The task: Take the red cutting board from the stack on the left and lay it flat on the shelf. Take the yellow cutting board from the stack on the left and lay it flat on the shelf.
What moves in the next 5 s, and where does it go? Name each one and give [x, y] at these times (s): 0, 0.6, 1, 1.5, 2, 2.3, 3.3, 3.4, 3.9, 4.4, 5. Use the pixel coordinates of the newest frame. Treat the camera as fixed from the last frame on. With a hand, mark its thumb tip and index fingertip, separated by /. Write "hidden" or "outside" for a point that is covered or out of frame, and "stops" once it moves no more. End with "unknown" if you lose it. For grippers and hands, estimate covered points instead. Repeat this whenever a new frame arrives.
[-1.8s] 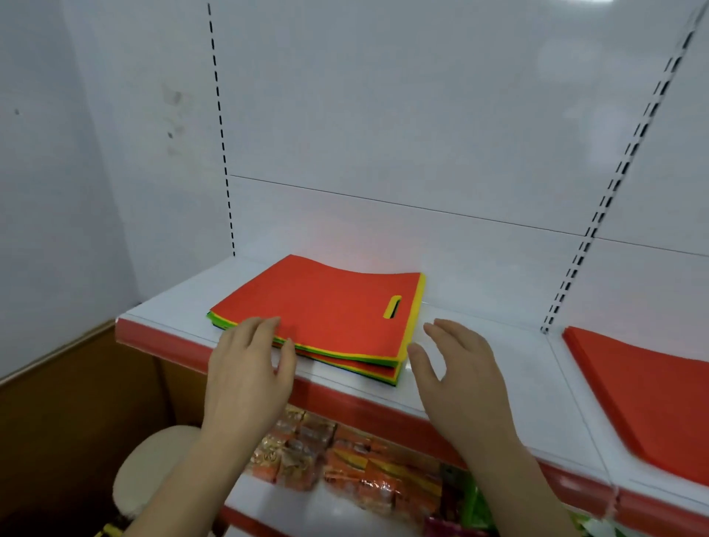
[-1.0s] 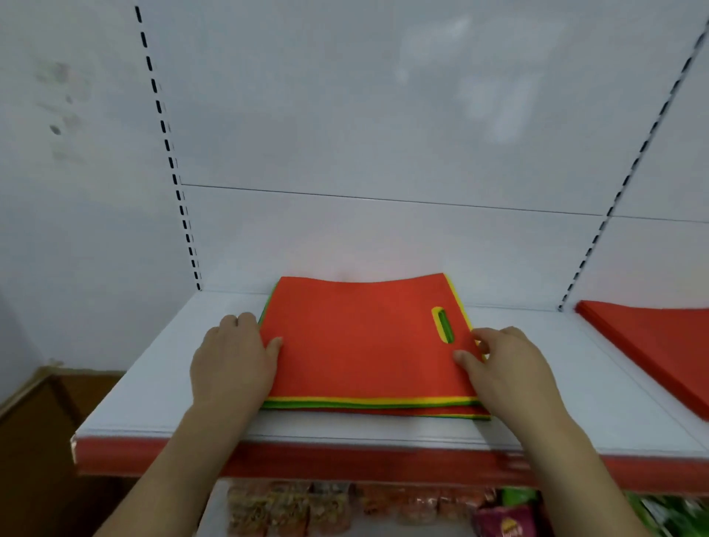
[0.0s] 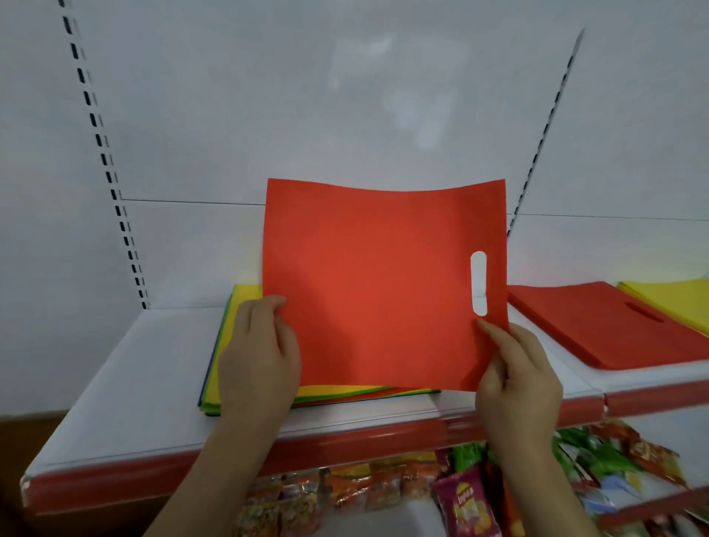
red cutting board: [384, 286] [666, 332] outside [708, 305] [632, 311] [624, 323] [614, 323] stops
left hand: [277, 318]/[282, 298] [524, 353]/[521, 310] [686, 391]/[679, 346] [634, 327]/[616, 295] [588, 331]/[563, 313] [585, 336]/[562, 330] [592, 332]/[572, 323] [613, 335]/[587, 324] [624, 378]/[582, 355] [485, 449]/[427, 422] [305, 364]/[267, 357]
right hand: [501, 351]/[487, 316] outside outside outside outside/[701, 311] [690, 330]/[678, 315] [706, 322]/[692, 307] [707, 326]/[691, 309] [684, 358]/[657, 333] [575, 397]/[553, 361] [422, 323]/[416, 307]

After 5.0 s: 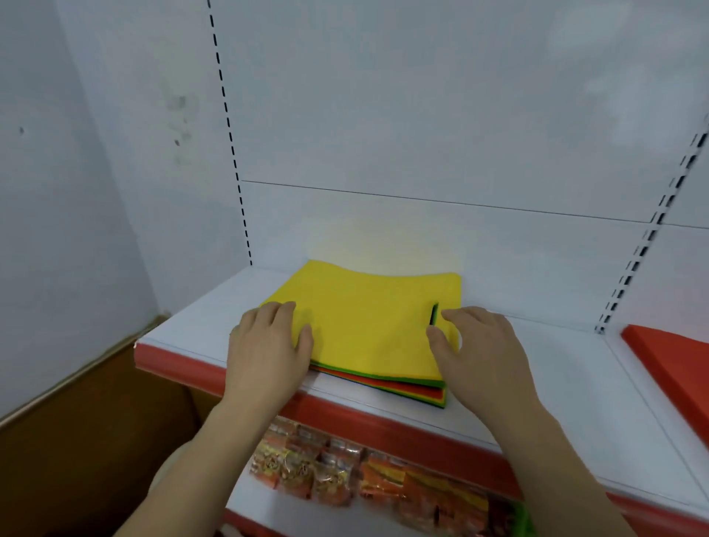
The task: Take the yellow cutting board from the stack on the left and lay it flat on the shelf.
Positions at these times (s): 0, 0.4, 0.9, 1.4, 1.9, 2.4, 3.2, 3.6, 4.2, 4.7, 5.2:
yellow cutting board: [363, 319] [363, 319] [357, 315] [391, 277] [641, 364] outside outside outside outside outside outside
left hand: [306, 327]/[287, 315] [286, 309]/[264, 307] [271, 289]/[265, 299] [274, 269]/[289, 253] [446, 344]/[457, 295] outside outside outside outside outside outside
right hand: [435, 325]/[444, 309] [419, 331]/[452, 323] [436, 329]/[443, 344] [479, 339]/[485, 309] outside unknown

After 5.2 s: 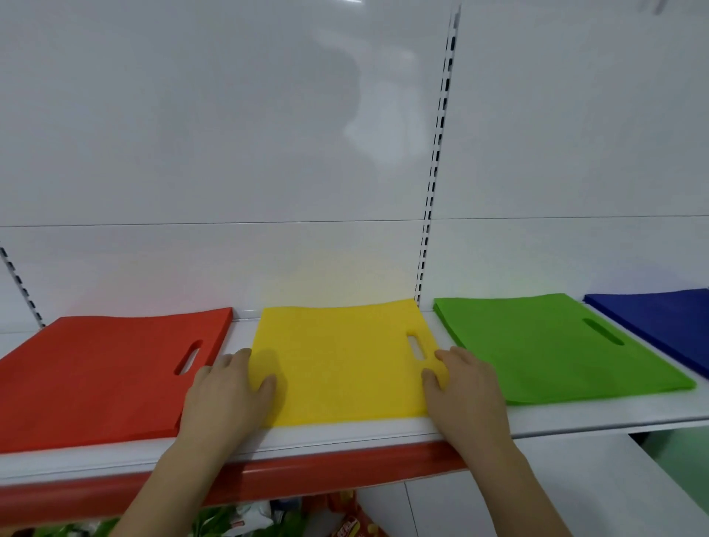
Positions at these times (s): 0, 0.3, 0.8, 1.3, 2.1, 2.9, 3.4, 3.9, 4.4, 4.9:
yellow cutting board: [346, 361] [348, 341] stops
left hand: [270, 374]/[247, 348] [238, 376]/[226, 355] outside outside outside outside outside outside outside outside
right hand: [429, 367]/[438, 350] [396, 365]/[403, 341] [127, 432]/[162, 391] outside outside outside outside outside outside outside

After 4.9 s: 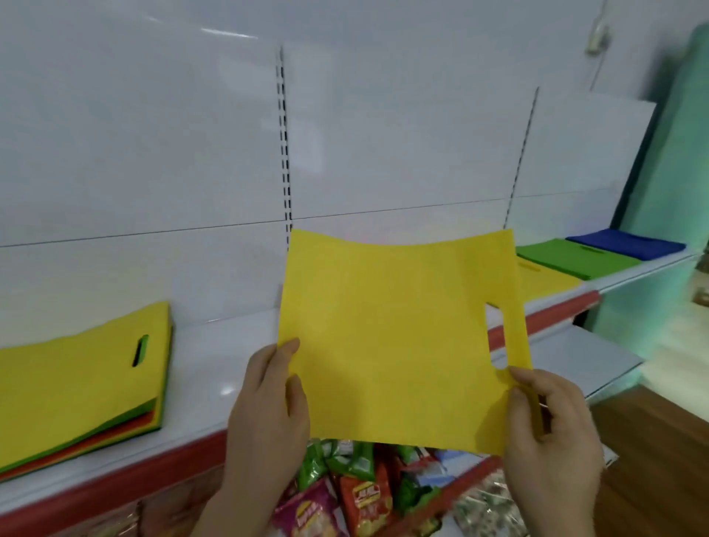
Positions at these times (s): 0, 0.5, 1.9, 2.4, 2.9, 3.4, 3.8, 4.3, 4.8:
yellow cutting board: [401, 343] [556, 322] [498, 282] [499, 283] [496, 284] [449, 272] stops
left hand: [297, 375]/[300, 339] [463, 339]/[461, 308] [480, 304]/[475, 296] [480, 297]/[490, 297] [486, 291]/[478, 301] [507, 288]/[492, 278] [487, 316]/[462, 304] [370, 433]/[333, 415] [107, 485]/[64, 473]
right hand: [517, 383]/[510, 370] [667, 374]/[663, 354] [551, 271]/[545, 263] [549, 270]/[550, 274] [548, 272]/[546, 271] [546, 272]/[537, 262] [511, 298]/[498, 285] [424, 364]/[408, 337] [237, 366]/[230, 341]

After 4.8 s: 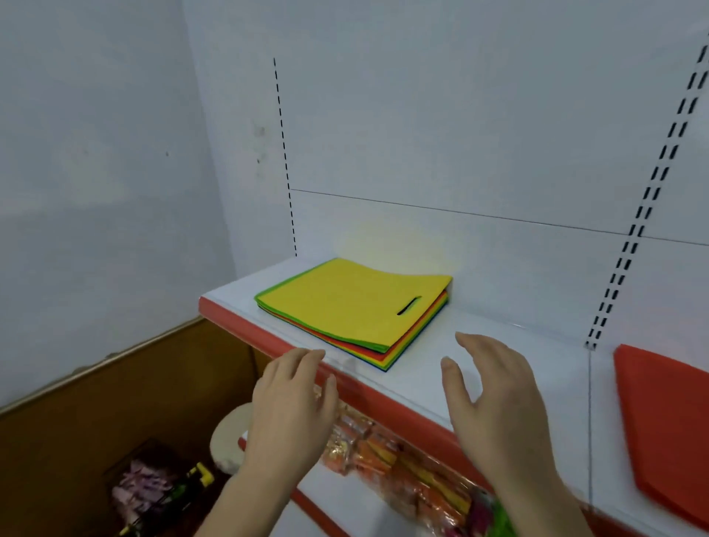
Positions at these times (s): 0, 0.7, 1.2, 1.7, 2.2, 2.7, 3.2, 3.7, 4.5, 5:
yellow cutting board: [354, 301] [354, 301] [361, 307] [366, 293] [373, 291] [454, 317] outside hidden hidden outside
left hand: [330, 378]/[321, 352] [302, 301]/[294, 293] [305, 300]/[297, 299] [289, 286]/[301, 279] [296, 275]/[308, 259] [347, 303]/[353, 270] [512, 427]/[528, 364] outside outside outside
right hand: [449, 366]/[457, 340] [389, 305]/[412, 295] [401, 318]/[423, 319] [405, 310]/[408, 310] [405, 318]/[413, 292] [469, 404]/[500, 372] unknown

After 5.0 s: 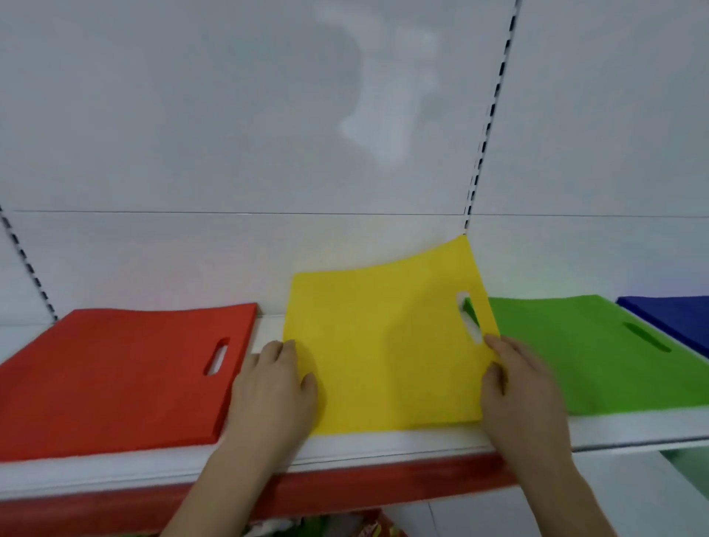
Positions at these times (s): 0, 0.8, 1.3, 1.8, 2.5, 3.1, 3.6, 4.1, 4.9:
yellow cutting board: [388, 345] [381, 363] [380, 365] [375, 348] [375, 348] [375, 348] hidden hidden hidden
left hand: [302, 381]/[288, 353] [306, 377]/[296, 387] [307, 370]/[295, 384] [305, 367]/[286, 345] [181, 462]/[151, 415] outside outside outside outside
right hand: [494, 368]/[487, 340] [469, 365]/[473, 367] [460, 366]/[471, 355] [476, 367]/[484, 343] [355, 394]/[363, 352] outside outside outside outside

